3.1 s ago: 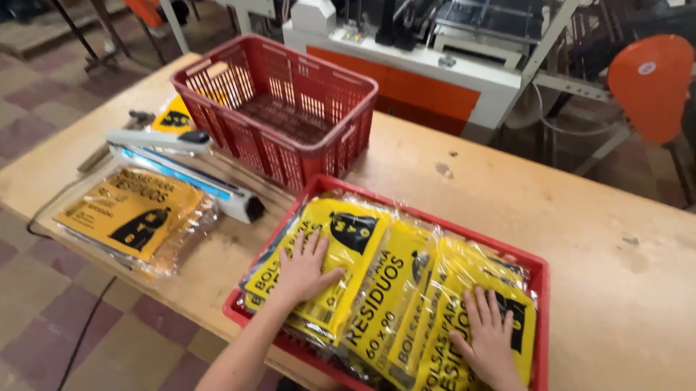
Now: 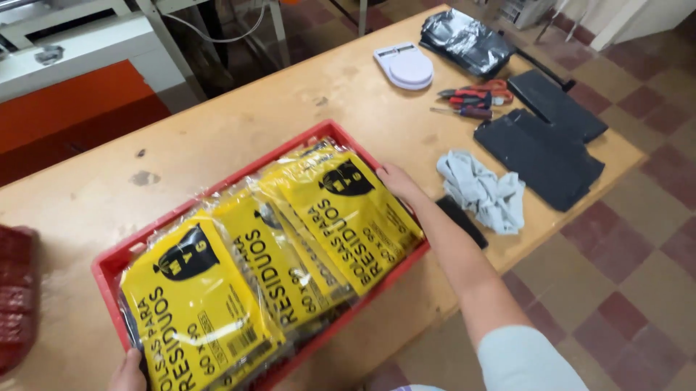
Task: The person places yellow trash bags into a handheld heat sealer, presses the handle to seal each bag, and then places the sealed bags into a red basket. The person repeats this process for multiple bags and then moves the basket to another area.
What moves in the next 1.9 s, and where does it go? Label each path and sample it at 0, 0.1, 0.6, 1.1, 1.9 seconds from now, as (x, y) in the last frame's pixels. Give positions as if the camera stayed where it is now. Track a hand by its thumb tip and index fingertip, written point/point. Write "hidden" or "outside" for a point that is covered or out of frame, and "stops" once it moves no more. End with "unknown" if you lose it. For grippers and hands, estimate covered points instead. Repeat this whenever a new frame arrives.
red crate of yellow bag packs: (266, 266) (276, 223) (325, 126) (315, 103) (314, 87)
left hand: (146, 326)/(159, 325) (160, 290)/(175, 288) (237, 150)/(227, 162) (258, 159)/(234, 154) (252, 151)/(235, 142)
right hand: (377, 167)/(376, 172) (385, 143)/(387, 141) (391, 164)/(395, 134) (391, 144)/(392, 117) (375, 127)/(383, 100)

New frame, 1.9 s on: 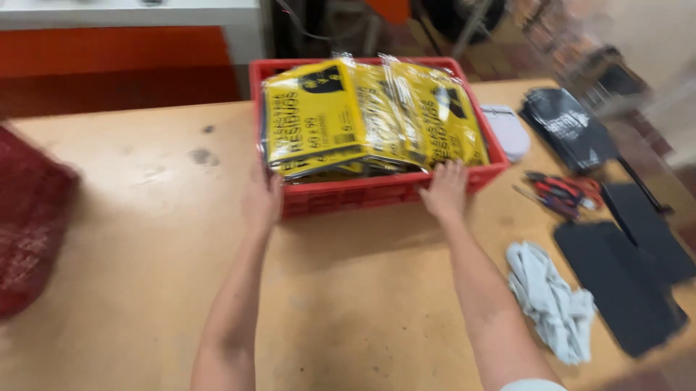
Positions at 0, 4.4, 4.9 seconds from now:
left hand: (280, 177)/(265, 160) outside unknown

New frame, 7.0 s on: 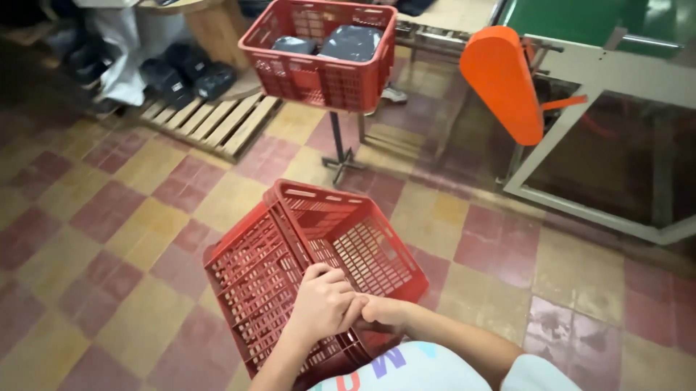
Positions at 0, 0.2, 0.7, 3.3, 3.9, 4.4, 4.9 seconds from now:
red slotted plastic basket: (313, 277) (308, 209) (337, 135) hidden (400, 122) (396, 109) (401, 100)
red basket with black bags: (321, 54) (321, 54) (321, 54) (319, 88) (312, 76) (306, 75) (287, 77)
left hand: (364, 295)/(350, 307) (344, 222)/(330, 240) (348, 130)/(330, 139) (342, 15)/(336, 17) (339, 8)/(324, 6) (329, 10)/(315, 7) (310, 6)/(293, 1)
right hand: (355, 322)/(341, 319) (333, 277)/(320, 259) (396, 193)/(411, 194) unknown

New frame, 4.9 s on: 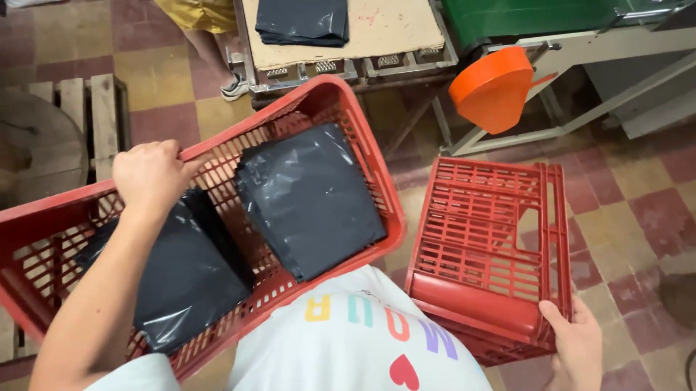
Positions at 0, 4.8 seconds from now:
red slotted plastic basket: (489, 255) (278, 192)
red basket with black bags: (201, 244) outside
left hand: (211, 160)/(168, 172) outside
right hand: (545, 303)/(553, 288) (250, 387)/(248, 358)

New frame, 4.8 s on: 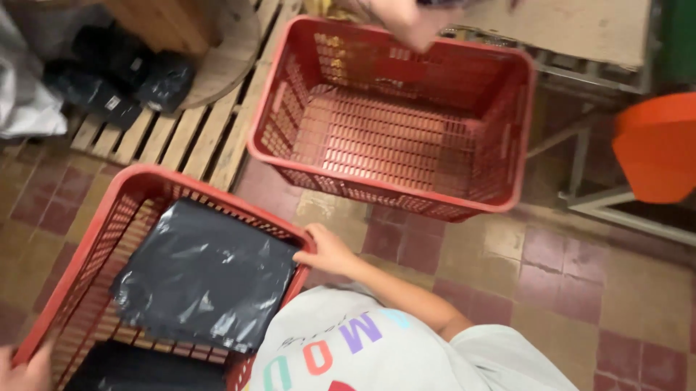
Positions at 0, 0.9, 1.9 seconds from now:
red basket with black bags: (174, 299) (172, 308) (209, 279)
left hand: (60, 324)/(39, 356) (66, 325)/(35, 351) (127, 252)/(102, 247)
right hand: (295, 254)/(303, 236) (294, 277)/(288, 279) (276, 336)/(269, 339)

